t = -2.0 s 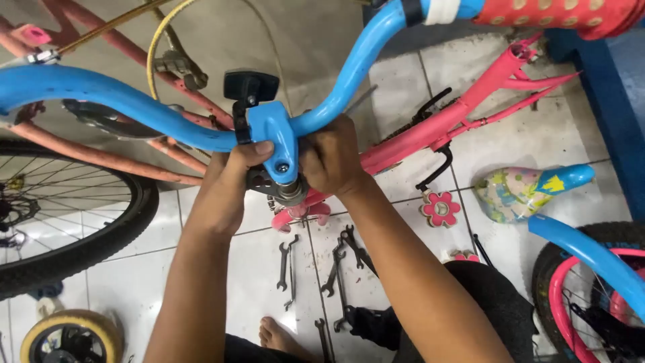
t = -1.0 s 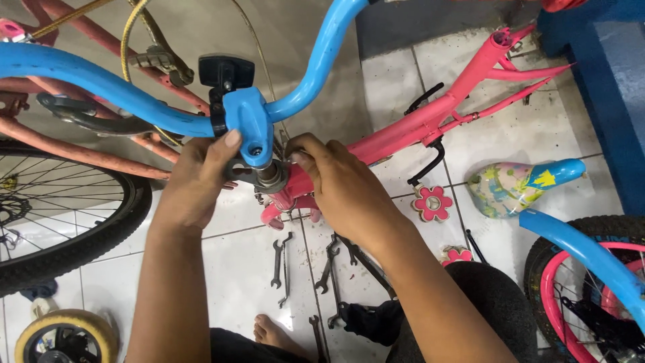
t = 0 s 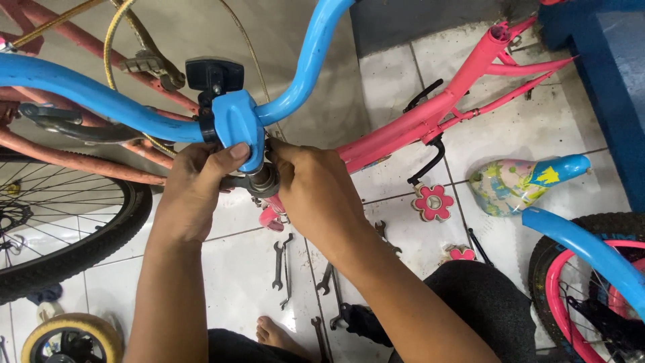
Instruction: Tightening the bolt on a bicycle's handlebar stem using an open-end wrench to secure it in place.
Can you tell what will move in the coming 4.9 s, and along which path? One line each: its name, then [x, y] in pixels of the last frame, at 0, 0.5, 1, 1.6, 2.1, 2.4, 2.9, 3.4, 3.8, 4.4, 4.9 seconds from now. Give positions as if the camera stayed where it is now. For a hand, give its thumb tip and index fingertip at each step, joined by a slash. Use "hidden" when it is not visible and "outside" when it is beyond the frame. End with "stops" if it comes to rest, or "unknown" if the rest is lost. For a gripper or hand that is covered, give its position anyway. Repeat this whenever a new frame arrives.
silver wrench: [324, 188] [330, 185] [350, 170] [351, 150] [331, 119] [317, 101] [306, 112] [315, 103] [293, 110] [282, 88] [271, 88]
left hand: [254, 150]/[241, 150] [260, 150]/[253, 153] [258, 145]/[256, 151] [250, 156]/[251, 151] [250, 159]/[250, 153] [251, 158]/[251, 150] [253, 150]/[255, 154] [249, 149]/[250, 151] [247, 146]/[245, 146] [249, 145]/[250, 143] [242, 152]/[239, 137]
right hand: [284, 159]/[268, 171] [285, 163]/[275, 164] [289, 162]/[288, 170] [292, 149]/[291, 163] [260, 167]/[275, 165] [264, 158]/[269, 166] [265, 149]/[269, 159] [271, 163]/[260, 145] [266, 155]/[266, 149] [275, 154]/[273, 132] [273, 156]/[269, 132]

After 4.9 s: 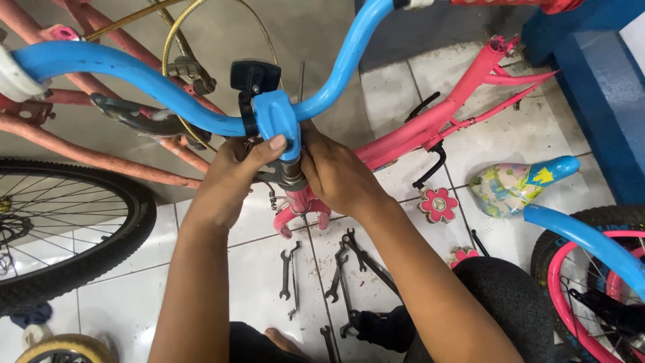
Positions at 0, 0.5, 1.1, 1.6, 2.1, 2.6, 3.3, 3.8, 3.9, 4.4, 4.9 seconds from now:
silver wrench: [301, 93] [298, 95] hidden hidden [323, 167] [324, 163] [352, 114] [342, 185] [339, 192] [340, 207] [344, 202]
left hand: [280, 146]/[264, 139] [269, 137]/[270, 126] [265, 143]/[243, 88] [271, 132]/[269, 114] [270, 134]/[272, 116] [263, 129]/[279, 138] [266, 131]/[273, 135] [281, 155]/[247, 126] [308, 164]/[255, 123] [303, 155]/[251, 123] [295, 155]/[250, 148]
right hand: [303, 152]/[295, 133] [296, 154]/[291, 134] [295, 152]/[288, 138] [303, 149]/[293, 139] [299, 149]/[298, 158] [300, 152]/[297, 156] [368, 105]/[347, 135] [313, 147]/[313, 154] [314, 150]/[309, 152] [319, 131]/[314, 150] [318, 132]/[310, 153]

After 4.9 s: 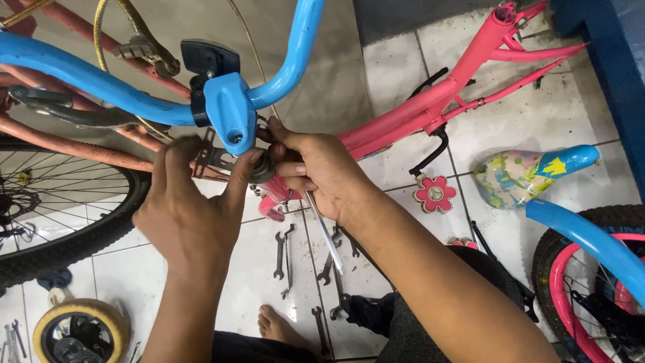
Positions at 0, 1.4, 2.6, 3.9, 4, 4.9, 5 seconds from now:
silver wrench: [310, 200] [290, 172] [327, 189] [301, 211] [308, 201] [317, 198] [314, 194]
pink bicycle frame with blue handlebar: [256, 163] [253, 158] [252, 165] [252, 166] [247, 166] [241, 168] [242, 167]
left hand: [250, 149]/[196, 142] [268, 157]/[264, 159] [256, 182]/[251, 141] [264, 160]/[195, 110] [263, 155]/[188, 104] [249, 166]/[209, 114] [255, 165]/[214, 111]
right hand: [280, 121]/[273, 144] [282, 156]/[273, 166] [295, 171]/[277, 160] [274, 187]/[278, 175] [274, 179]/[278, 176] [276, 178]/[265, 180] [275, 173]/[265, 172]

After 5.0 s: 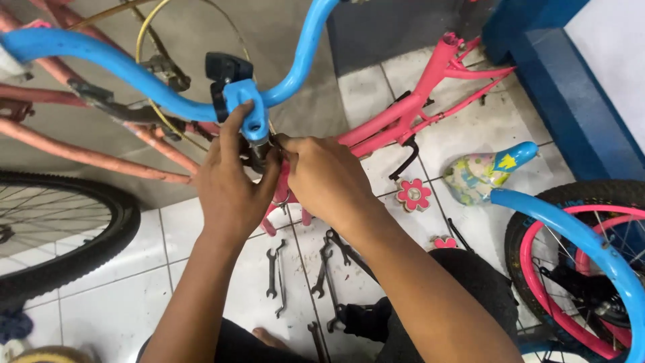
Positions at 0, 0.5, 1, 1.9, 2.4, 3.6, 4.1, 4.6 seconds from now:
silver wrench: [322, 176] [327, 175] [331, 169] [332, 167] [310, 187] [313, 131] [331, 111] [328, 100]
pink bicycle frame with blue handlebar: [263, 153] [262, 152] [266, 151] [269, 150] [273, 152] [267, 155] [265, 153] [274, 160]
left hand: [272, 154]/[245, 104] [274, 150]/[247, 100] [276, 151]/[250, 104] [271, 149]/[251, 102] [276, 150]/[255, 101] [271, 156]/[252, 110] [267, 169]/[249, 111] [270, 174]/[255, 117]
right hand: [291, 157]/[279, 162] [301, 158]/[280, 166] [302, 158]/[286, 155] [307, 155]/[290, 163] [291, 171]/[283, 167] [290, 145]/[295, 128] [277, 131]/[269, 126] [275, 147]/[281, 137]

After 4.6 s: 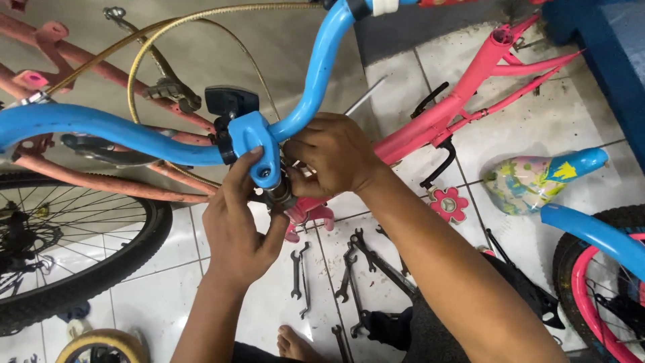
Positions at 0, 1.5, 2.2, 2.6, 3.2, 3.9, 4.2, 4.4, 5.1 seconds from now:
silver wrench: [345, 114] [329, 198] [329, 233] [343, 213] [350, 193] [345, 202] [302, 230] [269, 247] [210, 228]
pink bicycle frame with blue handlebar: [280, 196] [275, 191] [269, 198] [250, 210] [260, 194] [267, 185] [263, 199] [255, 204] [258, 196]
left hand: [278, 208]/[257, 149] [282, 200]/[250, 146] [271, 193]/[234, 141] [257, 202]/[216, 160] [272, 195]/[256, 157] [269, 193]/[246, 148] [252, 211]/[200, 160] [237, 222]/[209, 172] [221, 224]/[228, 203]
right hand: [284, 172]/[291, 158] [298, 189]/[290, 184] [286, 196]/[290, 194] [274, 198]/[293, 200] [285, 184]/[294, 194] [309, 182]/[308, 174] [289, 195]/[292, 182] [261, 222]/[269, 207] [260, 207]/[277, 193]

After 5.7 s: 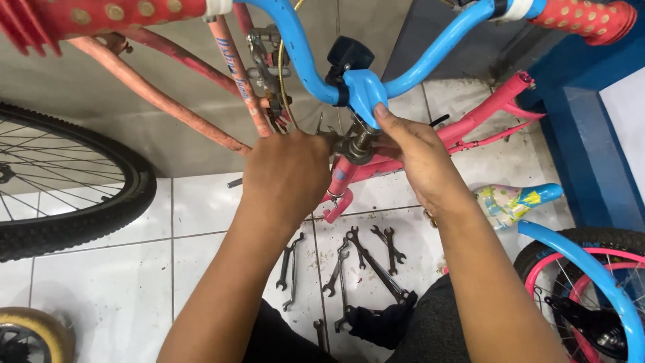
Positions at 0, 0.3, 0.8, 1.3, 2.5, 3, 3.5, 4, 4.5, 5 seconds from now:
silver wrench: [282, 163] [281, 163] [277, 153] [282, 150] [361, 155] [356, 188] [368, 199] [366, 207] [349, 194] [320, 174]
pink bicycle frame with blue handlebar: [358, 144] [365, 146] [363, 148] [365, 147] [371, 145] stops
left hand: [308, 152]/[312, 159] [307, 154]/[316, 157] [317, 142]/[324, 142] [313, 146]/[318, 133] [373, 170]/[372, 175] [353, 174]/[349, 158] [367, 171]/[348, 150] [361, 161]/[350, 145] [354, 164]/[355, 159] [338, 167]/[349, 150]
right hand: [380, 107]/[362, 115] [381, 108]/[361, 112] [383, 111]/[365, 117] [373, 104]/[345, 106] [386, 105]/[350, 126] [386, 107]/[353, 122] [378, 108]/[341, 126] [380, 108]/[347, 118] stops

